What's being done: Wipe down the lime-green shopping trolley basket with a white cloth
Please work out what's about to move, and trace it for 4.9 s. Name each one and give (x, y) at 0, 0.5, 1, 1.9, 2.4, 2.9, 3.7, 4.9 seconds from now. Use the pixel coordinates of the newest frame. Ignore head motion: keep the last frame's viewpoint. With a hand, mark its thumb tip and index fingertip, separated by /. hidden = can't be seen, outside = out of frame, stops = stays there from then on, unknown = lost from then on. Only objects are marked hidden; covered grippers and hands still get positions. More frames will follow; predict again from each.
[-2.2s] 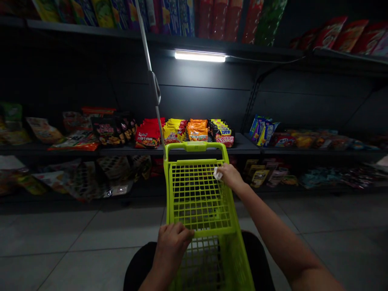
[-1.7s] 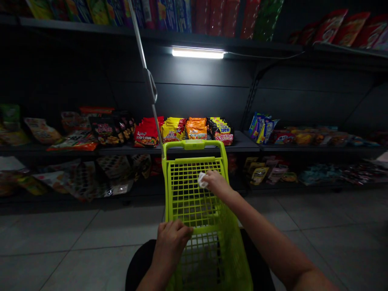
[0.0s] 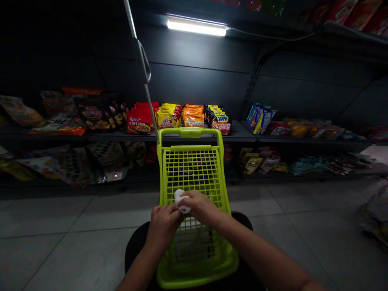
lime-green shopping trolley: (195, 206) (194, 204) (194, 207) (190, 198) (191, 199) (190, 199) (189, 198) (191, 208)
white cloth: (182, 201) (184, 214) (211, 155) (160, 153) (190, 132) (204, 130) (147, 138) (211, 169)
left hand: (181, 216)/(183, 215) (175, 217)/(179, 218) (174, 221)/(179, 225) (179, 225)/(180, 222) (179, 225)/(182, 224) (176, 224)/(178, 224) (178, 232)/(182, 225) (174, 227)/(182, 226)
right hand: (187, 208)/(181, 207) (192, 223)/(185, 220) (213, 158)/(212, 157) (166, 153)/(162, 152) (193, 137)/(189, 133) (207, 134)/(203, 133) (153, 143)/(148, 139) (211, 179)/(204, 178)

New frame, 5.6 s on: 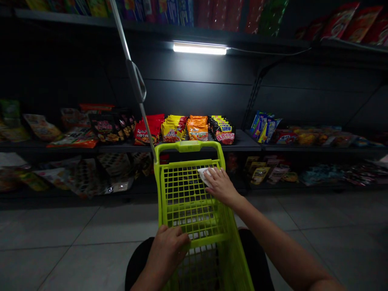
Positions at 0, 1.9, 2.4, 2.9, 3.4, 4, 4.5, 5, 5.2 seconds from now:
lime-green shopping trolley: (197, 224) (203, 224) (202, 224) (200, 220) (199, 220) (198, 217) stops
white cloth: (205, 175) hidden (163, 196) (208, 165) (213, 200) (218, 224) (208, 222) (224, 212) (220, 169)
left hand: (180, 244)/(186, 245) (185, 232)/(193, 228) (186, 230)/(192, 228) (186, 230)/(190, 229) (186, 230)/(190, 229) (184, 227)/(188, 227) (183, 227)/(187, 226) stops

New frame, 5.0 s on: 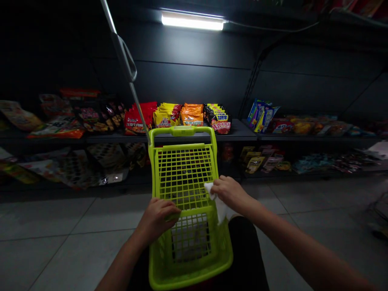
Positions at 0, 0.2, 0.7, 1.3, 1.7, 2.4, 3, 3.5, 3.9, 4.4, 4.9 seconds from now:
lime-green shopping trolley: (187, 205) (188, 206) (187, 207) (191, 207) (192, 208) (191, 200) (186, 197) (177, 199) (171, 203) (166, 202) (172, 199)
white cloth: (217, 200) (214, 158) (221, 206) (192, 182) (169, 171) (183, 189) (230, 258) (210, 262) (197, 193) (199, 179) (200, 193)
left hand: (176, 216)/(180, 213) (176, 216)/(180, 212) (173, 220)/(181, 218) (179, 219)/(185, 216) (179, 219)/(186, 215) (179, 210)/(182, 205) (178, 209)/(181, 206) (174, 208)/(177, 194) (189, 203)/(192, 199) (186, 206)/(189, 199) (193, 209)/(192, 199)
right hand: (214, 191)/(214, 193) (215, 156)/(212, 156) (218, 190)/(214, 192) (191, 180)/(185, 180) (170, 182)/(165, 180) (187, 201)/(182, 198) (236, 250)/(225, 243) (214, 260)/(211, 253) (201, 203)/(197, 192) (200, 182)/(200, 173) (202, 196)/(199, 189)

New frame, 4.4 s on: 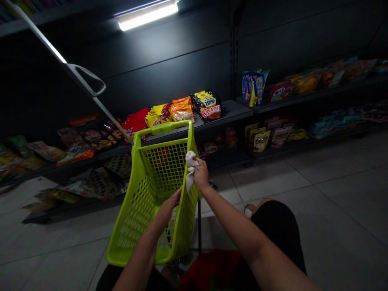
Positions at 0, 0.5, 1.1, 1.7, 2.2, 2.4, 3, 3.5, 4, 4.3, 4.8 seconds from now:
lime-green shopping trolley: (159, 192) (164, 189) (165, 188) (164, 186) (163, 184) (163, 184) (162, 181) (164, 183) (165, 182) (168, 181) (169, 183)
white cloth: (191, 167) (192, 179) (196, 196) (179, 228) (187, 241) (190, 246) (177, 255) (191, 179) (195, 178) (187, 222) (200, 180)
left hand: (177, 192)/(184, 186) (183, 194)/(187, 187) (186, 193)/(188, 186) (181, 182)/(189, 181) (184, 187)/(187, 181) (187, 199)/(183, 185) (181, 196)/(180, 185) (182, 194)/(181, 184) (184, 196)/(183, 187) (186, 199)/(185, 189) (185, 201)/(186, 192)
right hand: (193, 170)/(191, 161) (195, 181)/(191, 175) (196, 188)/(192, 184) (187, 236)/(182, 231) (192, 247)/(186, 246) (192, 251)/(186, 246) (181, 260)/(177, 250) (189, 188)/(188, 182) (195, 181)/(195, 179) (191, 223)/(187, 221) (198, 184)/(197, 182)

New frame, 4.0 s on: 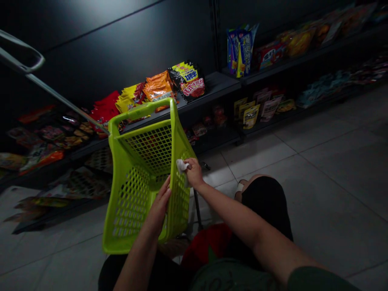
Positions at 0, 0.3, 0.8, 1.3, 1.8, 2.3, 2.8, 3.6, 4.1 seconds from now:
lime-green shopping trolley: (147, 176) (150, 174) (152, 177) (150, 180) (149, 185) stops
white cloth: (182, 166) (178, 212) (188, 168) (197, 162) (171, 181) (180, 152) (185, 154) (186, 128) (191, 127)
left hand: (171, 188)/(170, 178) (173, 190)/(173, 179) (172, 193)/(173, 182) (168, 202)/(170, 190) (167, 205)/(170, 194) (165, 202)/(171, 191) (178, 182)/(177, 168) (175, 187)/(175, 173) (177, 187)/(176, 173)
right hand: (183, 169)/(182, 166) (182, 212)/(178, 211) (186, 172)/(185, 170) (196, 153)/(195, 150) (174, 184)/(169, 180) (187, 150)/(186, 141) (190, 156)/(184, 150) (188, 134)/(184, 127) (194, 133)/(192, 124)

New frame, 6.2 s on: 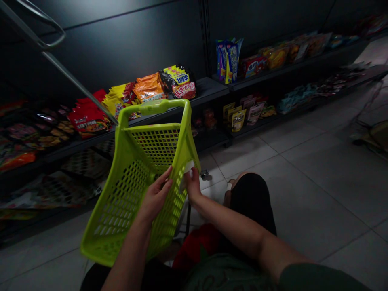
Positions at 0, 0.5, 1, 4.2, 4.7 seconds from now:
right hand: (183, 181)/(185, 173) (184, 175)/(185, 168) (187, 178)/(184, 175) (194, 163)/(196, 159) (188, 178)/(186, 170)

